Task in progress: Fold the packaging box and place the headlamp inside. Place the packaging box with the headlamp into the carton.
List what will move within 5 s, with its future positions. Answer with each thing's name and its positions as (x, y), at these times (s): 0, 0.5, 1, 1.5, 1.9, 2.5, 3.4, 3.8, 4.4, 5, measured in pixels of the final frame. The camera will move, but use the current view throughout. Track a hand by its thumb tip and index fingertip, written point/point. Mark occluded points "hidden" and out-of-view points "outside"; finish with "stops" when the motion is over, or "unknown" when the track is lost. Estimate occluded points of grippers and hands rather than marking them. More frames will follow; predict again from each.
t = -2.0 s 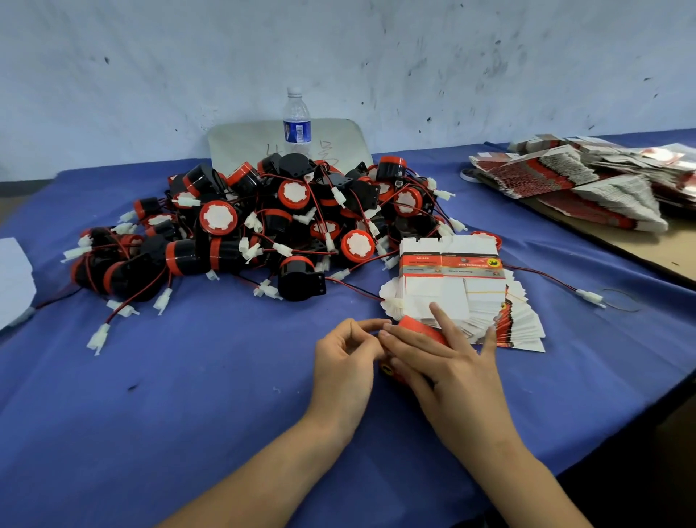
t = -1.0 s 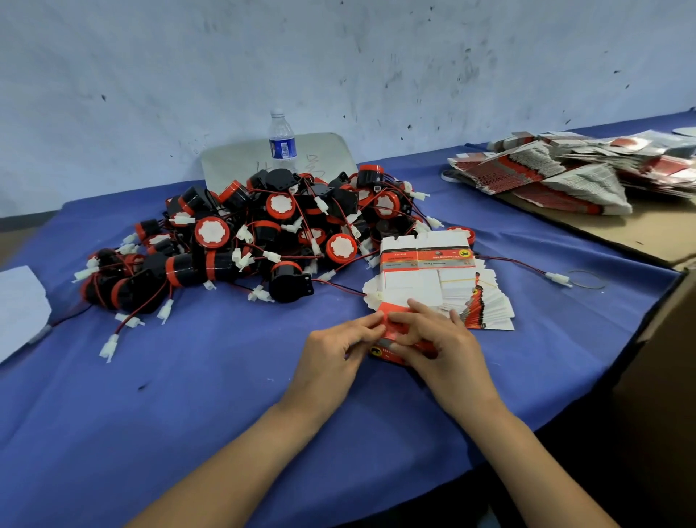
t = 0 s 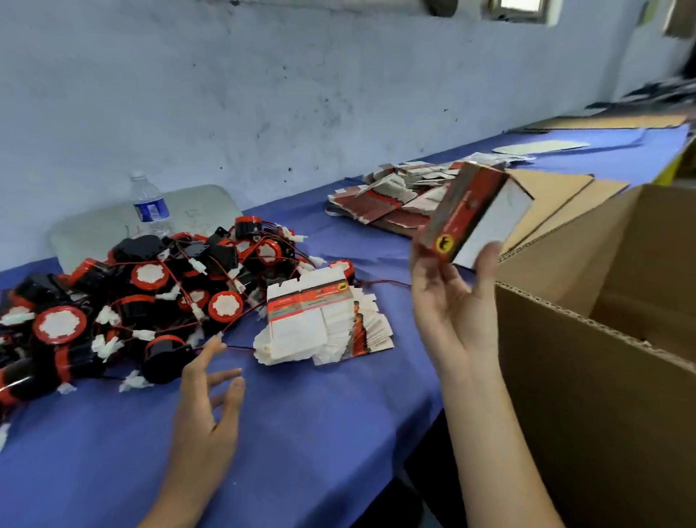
red and white packaging box: (309, 309) (309, 309) (320, 288) (281, 232) (250, 359) (256, 376) (278, 398) (278, 399) (247, 381) (262, 380)
left hand: (240, 381)/(223, 338) (265, 357)/(256, 325) (352, 291)/(288, 270) (323, 236)/(256, 183) (293, 400)/(184, 316) (257, 377)/(212, 320) (273, 396)/(273, 344) (272, 399)/(267, 380) (220, 377)/(226, 331) (181, 379)/(147, 334)
right hand: (491, 236)/(434, 215) (342, 305)/(352, 281) (335, 336)/(344, 300) (332, 310)/(348, 289) (261, 371)/(280, 297) (241, 360)/(235, 327) (286, 356)/(261, 339) (289, 356)/(263, 328) (233, 397)/(238, 328) (313, 323)/(294, 356)

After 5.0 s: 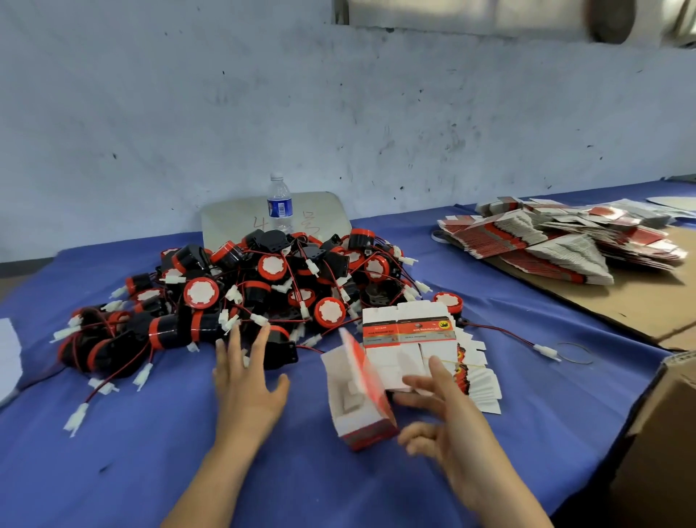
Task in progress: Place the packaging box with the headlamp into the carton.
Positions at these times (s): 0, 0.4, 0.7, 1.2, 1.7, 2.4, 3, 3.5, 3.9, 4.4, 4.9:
red and white packaging box: (361, 401) (315, 413) (331, 414) (384, 429) (393, 429) (394, 423) (388, 409) (383, 407) (385, 406) (386, 392) (388, 402)
black and red wired headlamp: (276, 347) (278, 351) (282, 355) (350, 373) (369, 387) (366, 399) (375, 412) (369, 406) (374, 407) hidden hidden
left hand: (281, 370)/(264, 320) (291, 368)/(276, 346) (307, 343)/(281, 332) (364, 386)/(355, 339) (371, 406)/(379, 360) (375, 420)/(393, 393) (406, 432)/(386, 404) (405, 420)/(387, 350) (406, 426)/(378, 344) (395, 422)/(410, 383) (403, 413)/(408, 375)
right hand: (425, 359)/(395, 386) (343, 445)/(362, 361) (303, 447)/(339, 361) (400, 376)/(385, 382) (399, 368)/(385, 363) (401, 374)/(392, 382) (419, 383)/(416, 346) (385, 365)/(395, 351) (401, 385)/(399, 387) (392, 400)/(384, 382) (405, 412)/(404, 381)

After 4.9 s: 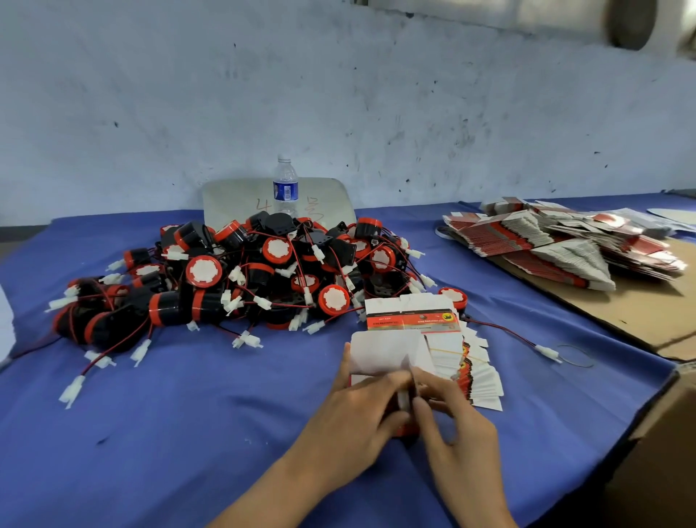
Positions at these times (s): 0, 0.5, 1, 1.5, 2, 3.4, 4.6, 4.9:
red and white packaging box: (391, 392) (392, 398) (387, 397) (387, 396) (377, 398) (378, 400) (412, 422) (406, 417)
left hand: (409, 404)/(416, 367) (394, 387)/(407, 362) (403, 407)/(400, 411) (409, 398)/(388, 410) (394, 392)/(388, 390) (365, 387)/(398, 359) (424, 434)/(404, 414) (393, 409)/(395, 390)
right hand: (410, 403)/(414, 372) (402, 407)/(407, 388) (406, 398)/(419, 364) (410, 404)/(417, 362) (396, 413)/(395, 382) (382, 415)/(385, 414) (411, 399)/(406, 378) (399, 424)/(389, 406)

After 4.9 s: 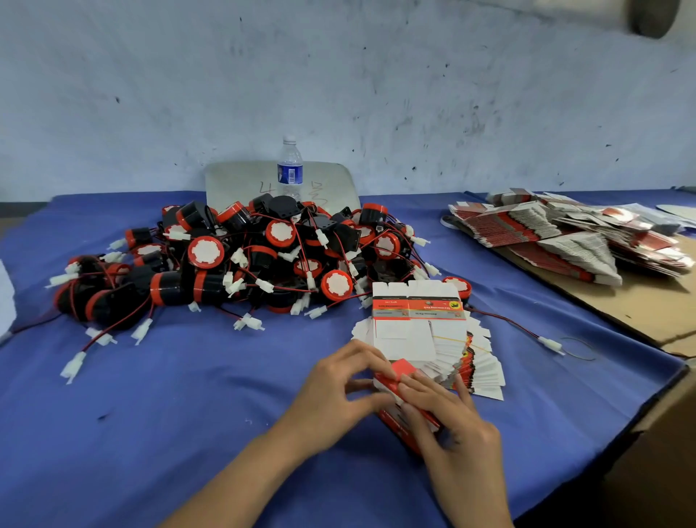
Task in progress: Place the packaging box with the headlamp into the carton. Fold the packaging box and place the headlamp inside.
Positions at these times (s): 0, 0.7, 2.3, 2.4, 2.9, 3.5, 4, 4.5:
red and white packaging box: (408, 403) (410, 406) outside outside outside hidden hidden hidden
red and white packaging box: (418, 317) (418, 317) (432, 312) (433, 314) (447, 260) (412, 364) (409, 370) (407, 378)
left hand: (395, 395)/(397, 375) (377, 383)/(380, 384) (431, 323)/(398, 286) (427, 327)/(396, 283) (443, 280)/(430, 193) (410, 415)/(367, 308) (405, 391)/(365, 310) (392, 397)/(367, 310)
right hand: (400, 409)/(391, 391) (402, 413)/(390, 378) outside outside (594, 318)/(589, 287) (418, 397)/(444, 300) (453, 446)/(392, 352) (407, 386)/(427, 329)

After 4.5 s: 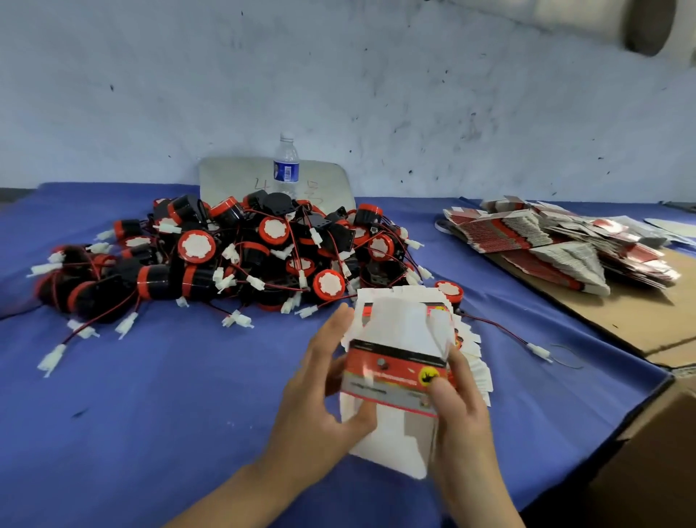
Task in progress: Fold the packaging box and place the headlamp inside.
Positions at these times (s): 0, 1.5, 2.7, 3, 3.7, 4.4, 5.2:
red and white packaging box: (396, 381) (392, 397) (395, 407) (356, 380) (371, 387) (329, 371) (329, 371)
black and red wired headlamp: (328, 284) (328, 284) (328, 284) (328, 284) (328, 284) (315, 199) (422, 344)
left hand: (380, 400)/(358, 311) (395, 385)/(358, 304) (385, 391)/(380, 363) (322, 330)/(342, 333) (316, 315)/(318, 278) (337, 210)/(322, 180) (385, 344)/(437, 257)
right hand: (395, 389)/(418, 332) (392, 369)/(380, 363) (418, 326)/(396, 335) (384, 389)/(368, 331) (373, 404)/(383, 339) (391, 360)/(401, 327) (422, 347)/(396, 314)

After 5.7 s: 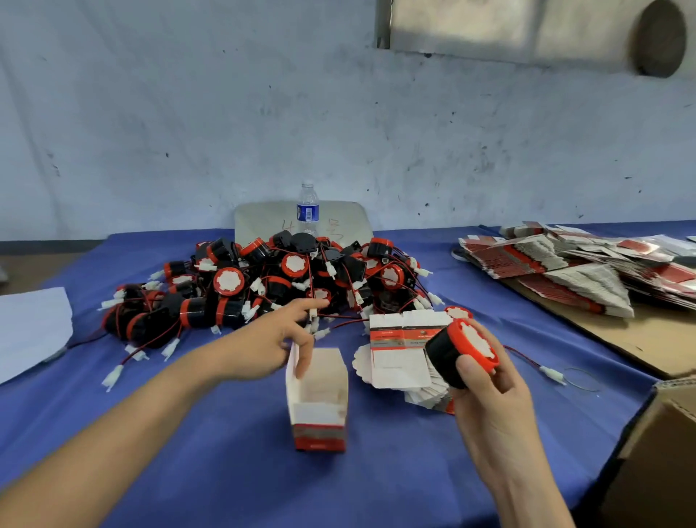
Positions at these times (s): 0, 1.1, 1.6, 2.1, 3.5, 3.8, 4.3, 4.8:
red and white packaging box: (319, 405) (360, 413) (345, 386) (348, 390) (350, 385) (349, 384) (346, 374) (344, 374)
black and red wired headlamp: (461, 353) (363, 398) (337, 387) (335, 393) (348, 389) (347, 384) hidden hidden
left hand: (280, 351)/(307, 376) (345, 409)/(380, 383) (357, 399)/(366, 350) (359, 415)/(347, 406) (336, 438)/(347, 375) (336, 404)/(360, 363) (362, 416)/(377, 369) (357, 404)/(363, 374)
right hand: (455, 359)/(455, 318) (365, 398)/(359, 385) (349, 391)/(347, 375) (393, 355)/(389, 319) (364, 372)/(361, 355) (363, 372)/(365, 351) (367, 379)/(360, 375) (353, 406)/(352, 371)

